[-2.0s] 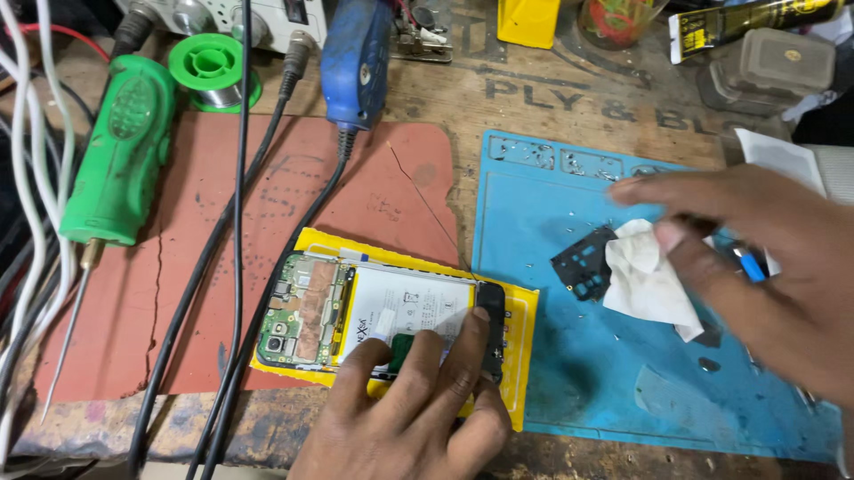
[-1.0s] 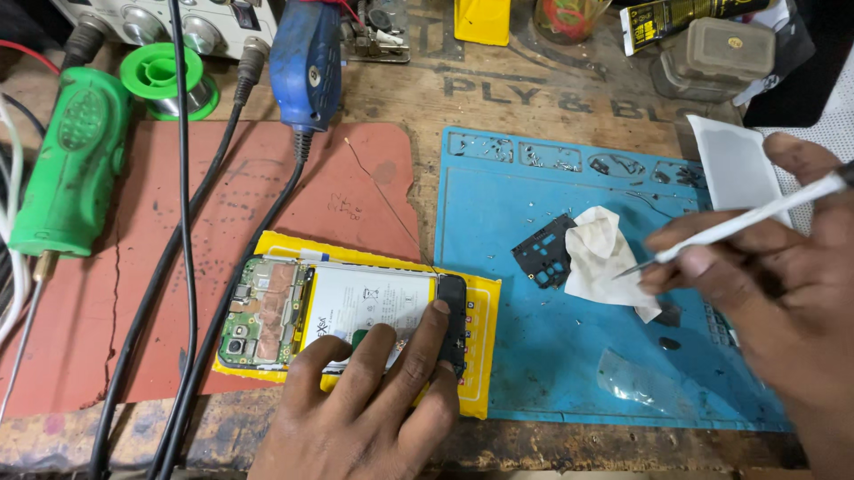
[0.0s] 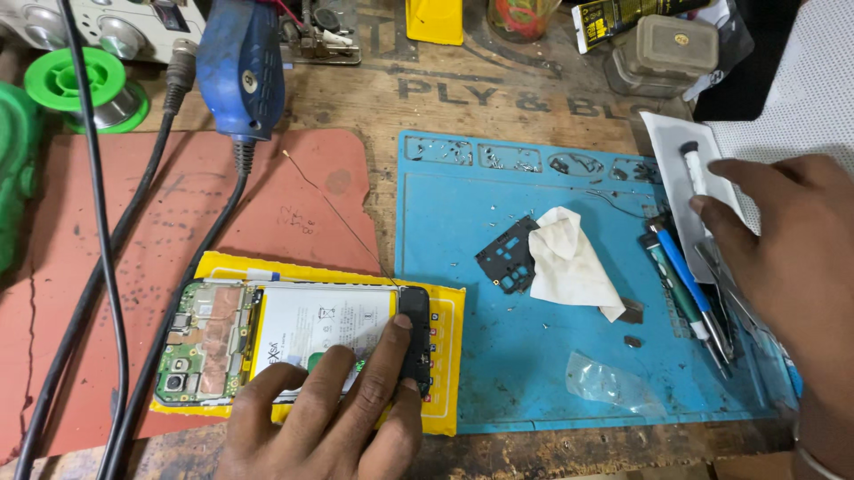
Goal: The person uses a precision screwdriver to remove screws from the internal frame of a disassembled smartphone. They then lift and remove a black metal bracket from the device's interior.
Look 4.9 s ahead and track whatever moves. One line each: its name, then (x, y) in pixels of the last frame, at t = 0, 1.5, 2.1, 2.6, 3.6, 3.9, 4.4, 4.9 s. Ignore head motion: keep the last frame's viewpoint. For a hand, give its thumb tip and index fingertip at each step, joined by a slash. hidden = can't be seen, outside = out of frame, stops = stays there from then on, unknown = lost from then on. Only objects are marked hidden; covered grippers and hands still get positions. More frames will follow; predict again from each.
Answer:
white precision screwdriver: (699, 184) hidden hidden (719, 214) stops
green precision screwdriver: (678, 291) (619, 236) (597, 179) (491, 182) (448, 260) (454, 245) (456, 238) (451, 230)
left hand: (403, 389)/(391, 386) (404, 426)/(400, 393) (408, 415)/(399, 392) (408, 404)/(401, 394) (410, 411)/(404, 390) (411, 408)/(407, 393) stops
right hand: (701, 200)/(725, 162) (602, 279)/(677, 192) (568, 225)/(709, 61) (476, 232)/(551, 96) (449, 284)/(500, 174) (463, 268)/(505, 150) (461, 266)/(514, 163) (479, 272)/(510, 174)

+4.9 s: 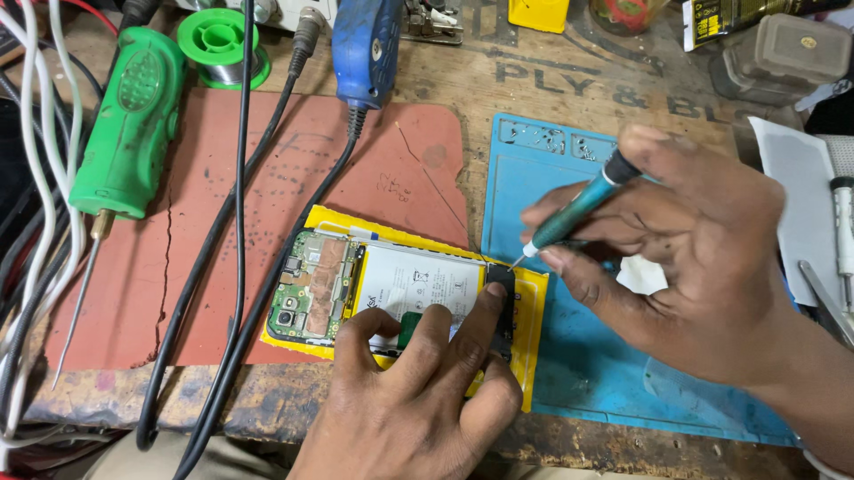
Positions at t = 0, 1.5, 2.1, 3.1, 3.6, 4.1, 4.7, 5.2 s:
green precision screwdriver: (576, 211) (570, 213) (645, 159) (606, 200) (585, 219) (585, 218) (584, 223) (582, 322)
right hand: (567, 265)/(639, 164) (556, 260)/(633, 156) (602, 217)/(718, 76) (588, 252)/(678, 110) (568, 276)/(638, 128) (567, 275)/(640, 131) (565, 282)/(643, 135) (580, 344)/(584, 285)

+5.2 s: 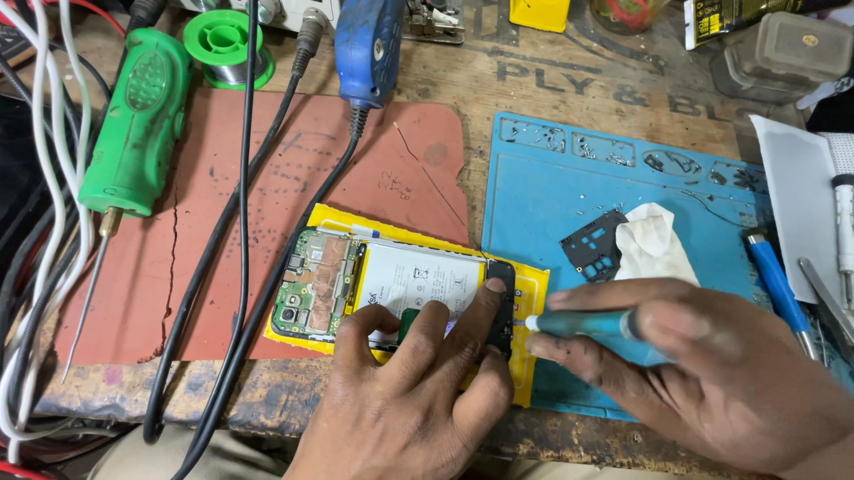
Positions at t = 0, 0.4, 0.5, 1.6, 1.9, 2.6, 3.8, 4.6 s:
green precision screwdriver: (580, 323) (570, 288) (583, 291) (579, 284) (565, 294) (559, 296) (657, 248) (675, 215)
right hand: (580, 345)/(580, 286) (565, 329)/(603, 240) (562, 322)/(591, 245) (556, 330)/(630, 211) (555, 343)/(593, 232) (558, 348)/(584, 229) (675, 303)/(665, 175) (662, 267)/(732, 109)

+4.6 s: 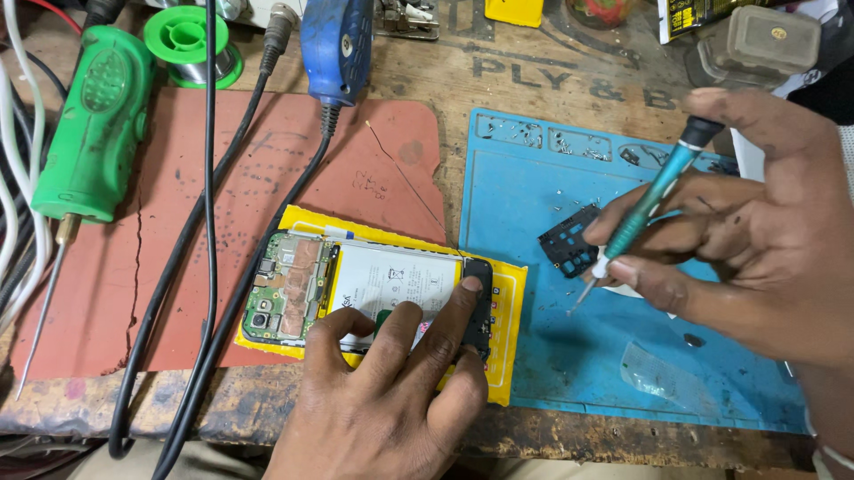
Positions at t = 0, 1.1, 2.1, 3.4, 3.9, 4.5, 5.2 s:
green precision screwdriver: (647, 208) (577, 252) (562, 260) (547, 251) (519, 259) (517, 245) (517, 249)
left hand: (455, 391)/(450, 369) (459, 395)/(465, 356) (462, 392)/(461, 360) (462, 392)/(466, 363) (457, 383)/(460, 357) (458, 383)/(459, 357) (463, 389)/(464, 363)
right hand: (635, 260)/(699, 102) (544, 299)/(597, 197) (530, 290)/(628, 197) (515, 292)/(600, 159) (515, 309)/(537, 188) (504, 295)/(554, 155) (513, 291)/(544, 169)

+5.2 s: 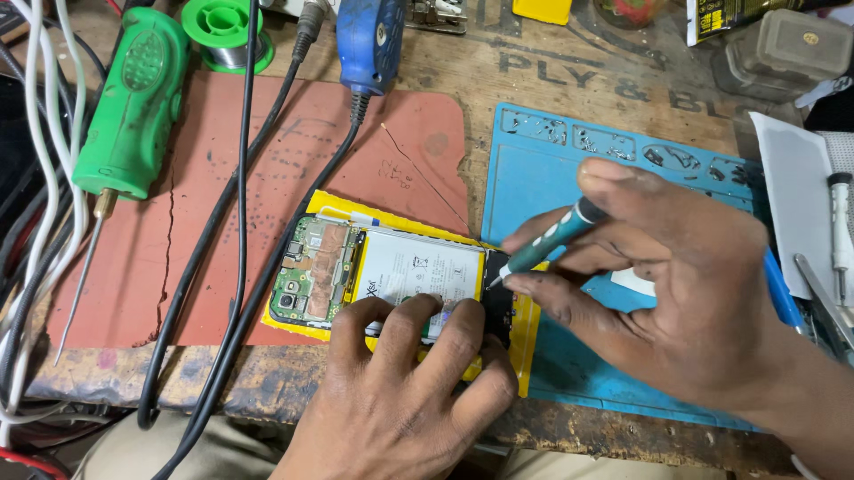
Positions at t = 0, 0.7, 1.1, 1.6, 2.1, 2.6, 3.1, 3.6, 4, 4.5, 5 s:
green precision screwdriver: (544, 244) (560, 243) (751, 139) (655, 214) (675, 205) (595, 236) (623, 232) (686, 280) (687, 297) (641, 300) (617, 315)
left hand: (480, 382)/(482, 357) (478, 389)/(480, 360) (474, 387)/(482, 352) (473, 389)/(481, 357) (474, 393)/(501, 343) (520, 365)/(536, 332) (526, 368)/(531, 345) (524, 363)/(517, 339) (531, 363)/(514, 339) (488, 368)/(484, 318) (488, 368)/(486, 315)
right hand: (535, 287)/(580, 164) (531, 279)/(602, 156) (650, 222)/(769, 67) (641, 271)/(703, 144) (647, 242)/(752, 97) (591, 267)/(615, 156) (607, 270)/(678, 143) (616, 335)/(613, 289) (613, 351)/(603, 303) (583, 350)/(614, 322) (662, 284)/(560, 311)

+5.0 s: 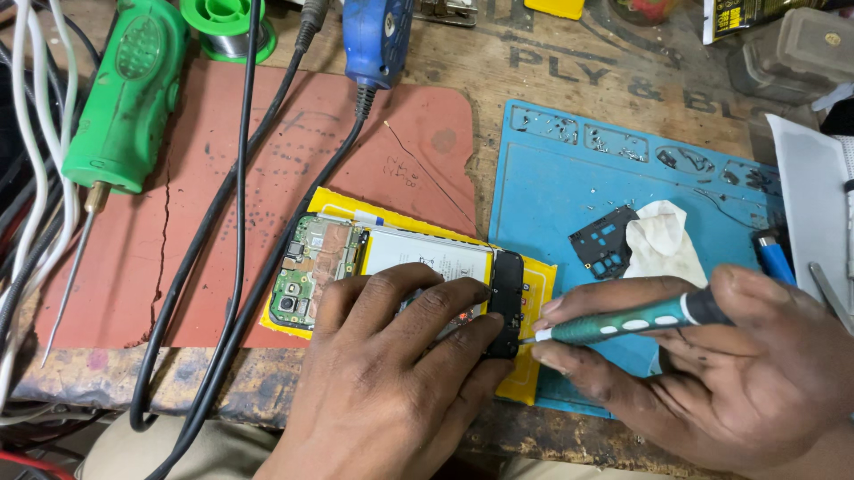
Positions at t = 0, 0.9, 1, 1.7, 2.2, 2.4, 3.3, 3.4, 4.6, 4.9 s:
green precision screwdriver: (624, 321) (598, 330) (582, 323) (586, 323) (596, 310) (820, 139) (745, 119) (740, 122) (626, 244) (631, 253)
left hand: (491, 373)/(489, 319) (459, 396)/(492, 327) (456, 402)/(488, 328) (462, 432)/(495, 328) (452, 447)/(490, 330) (448, 444)/(488, 332) (455, 443)/(494, 330) (455, 442)/(493, 329) (470, 414)/(498, 329) (469, 410)/(497, 330)
right hand: (674, 291)/(565, 315) (563, 369)/(621, 278) (573, 356)/(595, 293) (560, 352)/(608, 295) (553, 333)/(631, 210) (721, 181)/(773, 99) (711, 147)/(829, 50) (708, 148)/(823, 52) (595, 286)/(697, 165) (586, 293)/(694, 169)

